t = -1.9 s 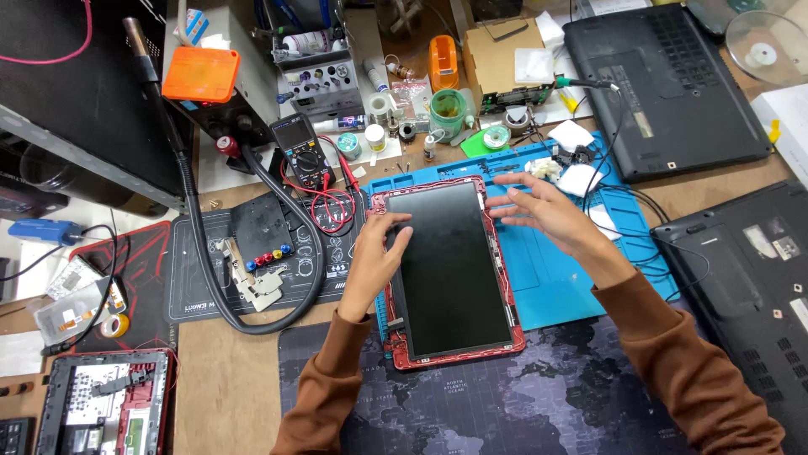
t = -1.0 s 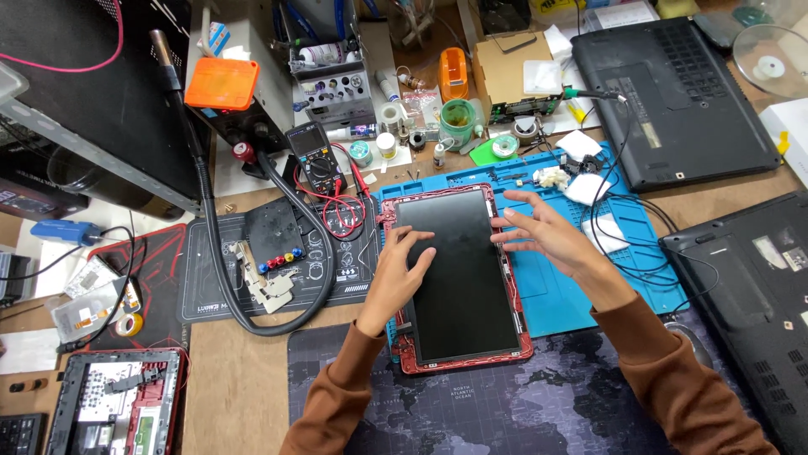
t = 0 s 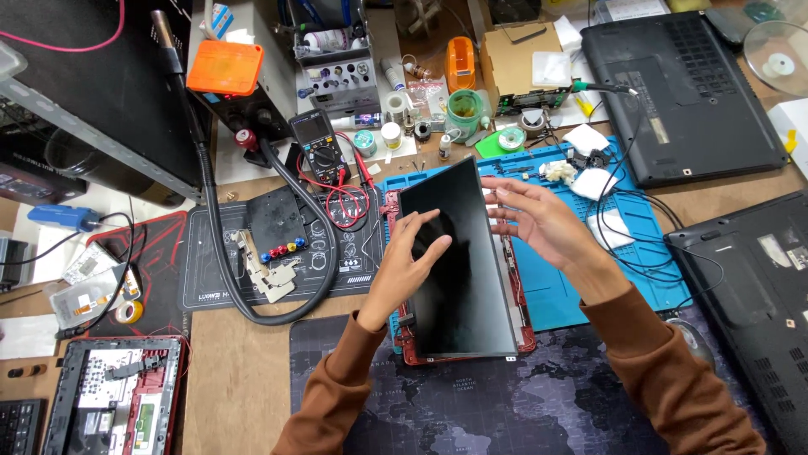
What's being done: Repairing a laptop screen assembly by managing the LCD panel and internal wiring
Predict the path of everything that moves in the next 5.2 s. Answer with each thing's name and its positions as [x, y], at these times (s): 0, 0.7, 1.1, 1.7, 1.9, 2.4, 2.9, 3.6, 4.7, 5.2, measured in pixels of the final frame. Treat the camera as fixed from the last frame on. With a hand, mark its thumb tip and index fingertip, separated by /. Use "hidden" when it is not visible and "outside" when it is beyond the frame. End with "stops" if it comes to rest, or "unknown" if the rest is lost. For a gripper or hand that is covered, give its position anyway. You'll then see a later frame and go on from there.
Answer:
LCD panel: [457, 263] [379, 266] [357, 276] [354, 274] [360, 272] stops
left hand: [450, 239]/[440, 209] [361, 234]/[360, 201] [335, 247]/[334, 222] [335, 239]/[334, 214] [345, 237]/[339, 213] [354, 226]/[347, 204] [346, 215]/[318, 173] [391, 229]/[374, 189] [384, 219]/[365, 177] [341, 230]/[353, 181]
right hand: [498, 192]/[479, 182] [388, 252]/[376, 227] [406, 268]/[402, 267] [393, 253]/[393, 251] [394, 253]/[394, 252] [395, 250]/[396, 251] [393, 251]/[392, 248] [393, 248]/[390, 242] [413, 252]/[410, 241] [409, 249]/[406, 246]

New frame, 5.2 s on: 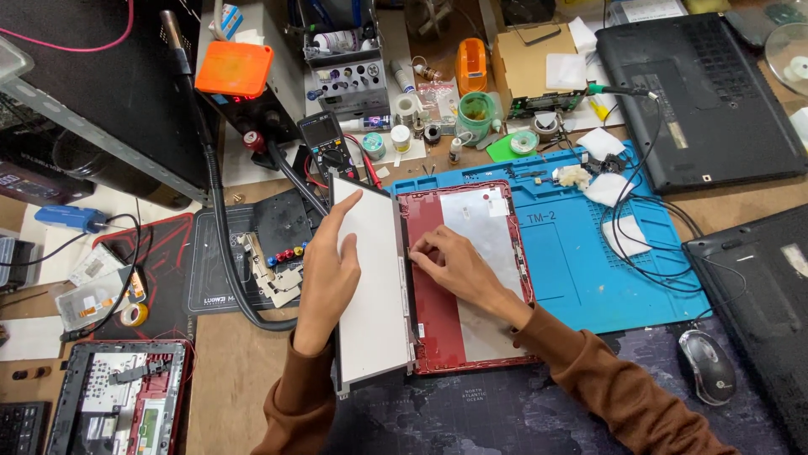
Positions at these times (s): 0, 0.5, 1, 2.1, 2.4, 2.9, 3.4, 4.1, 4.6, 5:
LCD panel: [372, 281] [353, 294] [359, 301] [359, 299] [354, 296] [347, 296] [344, 297] [340, 298] [344, 295] [356, 285]
left hand: [349, 237]/[363, 187] [323, 255]/[327, 215] [325, 258]/[324, 220] [326, 255]/[325, 219] [325, 252]/[320, 217] [320, 252]/[315, 219] [322, 252]/[317, 221] [320, 253]/[316, 222] [313, 248]/[297, 211] [317, 240]/[303, 212]

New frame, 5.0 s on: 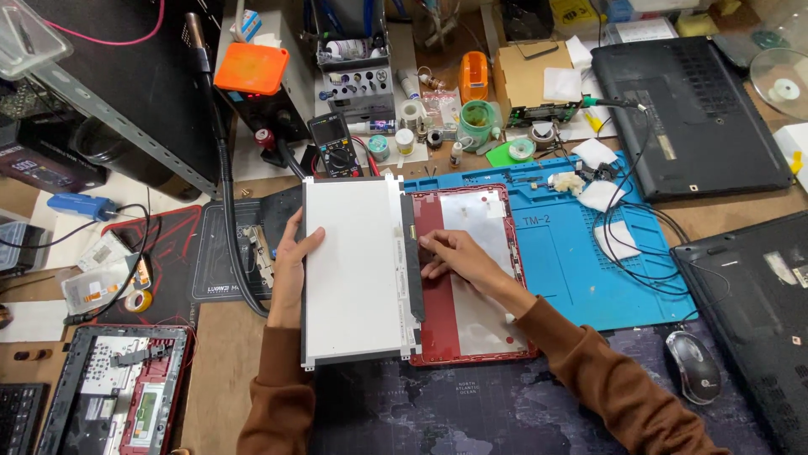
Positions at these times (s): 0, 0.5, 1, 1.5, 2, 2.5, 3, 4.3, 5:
LCD panel: [360, 270] [352, 278] [297, 310] [154, 385] [128, 403] [123, 410] [121, 383] stops
left hand: [323, 230]/[311, 205] [313, 243]/[302, 220] [255, 285]/[246, 271] [111, 358]/[93, 352] [89, 375]/[61, 369] [93, 369]/[60, 368] [148, 302]/[134, 293] [378, 221]/[382, 211] [400, 194]/[399, 181]
right hand: [421, 241]/[413, 249] [411, 259]/[406, 244] [335, 310]/[340, 276] [211, 378]/[215, 345] [165, 426]/[184, 383] [146, 440]/[182, 383] [199, 382]/[197, 359] [436, 216]/[433, 200] [512, 179]/[510, 164]

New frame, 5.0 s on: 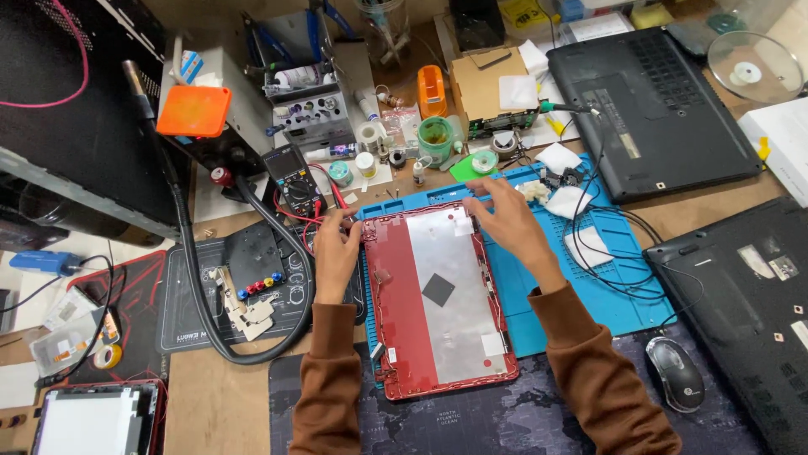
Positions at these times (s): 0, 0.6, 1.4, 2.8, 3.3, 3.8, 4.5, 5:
red laptop lid cover: [433, 297] [437, 296] [442, 315] [444, 321] [446, 327] stops
left hand: [359, 225]/[358, 212] [360, 230]/[367, 216] [365, 231]/[366, 236] [375, 262]/[369, 247] [371, 276]/[370, 260] [361, 277]/[365, 266] [368, 266]/[367, 264] [328, 207]/[339, 209]
right hand: [468, 201]/[465, 185] [474, 203]/[469, 192] [463, 217]/[470, 214] [460, 235]/[443, 237] [486, 224]/[472, 222] [422, 244]/[413, 237] [395, 259]/[390, 255] [347, 189]/[345, 181]

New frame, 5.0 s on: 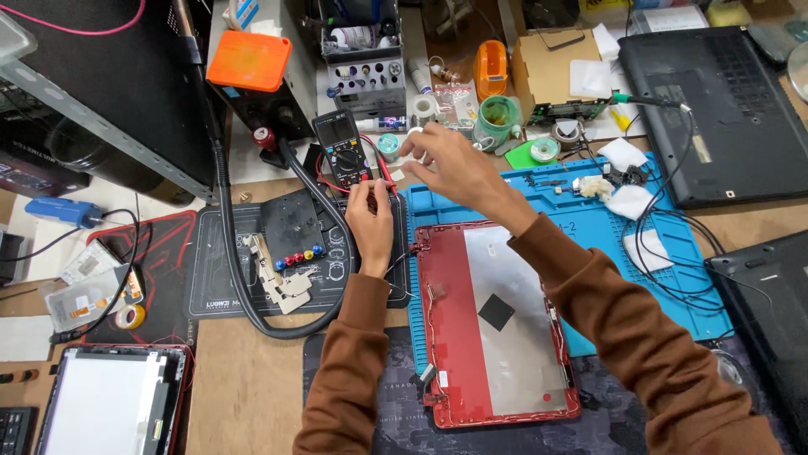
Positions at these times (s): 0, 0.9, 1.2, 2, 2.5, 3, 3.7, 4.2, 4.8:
metal tweezers: hidden hidden [388, 68] [461, 223] [493, 215] [458, 221] [466, 219] stops
left hand: [381, 182]/[390, 186] [388, 185]/[395, 194] [387, 186]/[394, 194] [406, 220]/[411, 226] [411, 264]/[410, 250] [405, 253]/[414, 246] [407, 232]/[421, 232] [424, 246]/[435, 241] [434, 252]/[431, 245]
right hand: [407, 165]/[405, 156] [382, 76]/[387, 73] [386, 76]/[391, 64] [468, 225]/[448, 195] [471, 223]/[458, 210] [443, 232]/[441, 222] [452, 228]/[452, 222] stops

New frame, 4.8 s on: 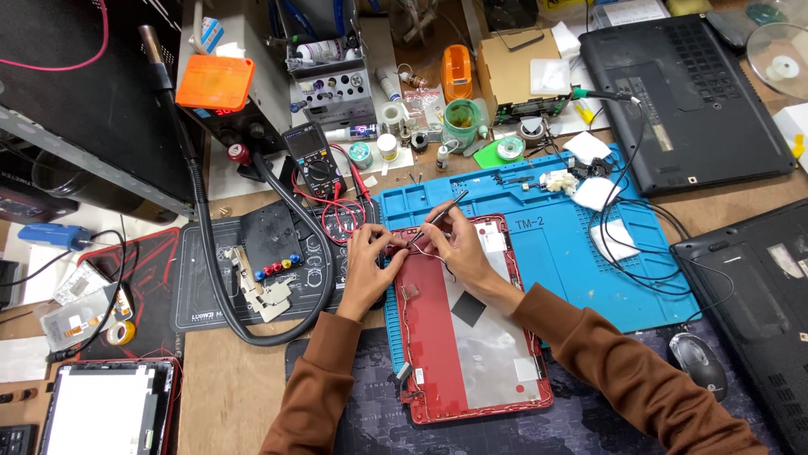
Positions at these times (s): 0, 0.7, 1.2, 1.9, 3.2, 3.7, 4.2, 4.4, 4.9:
left hand: [407, 253]/[405, 246] [410, 251]/[403, 244] [405, 250]/[404, 238] [403, 246]/[398, 243] [401, 244]/[400, 240] [401, 246]/[402, 240] [400, 246]/[404, 239] [401, 246]/[405, 237] [402, 247]/[400, 229]

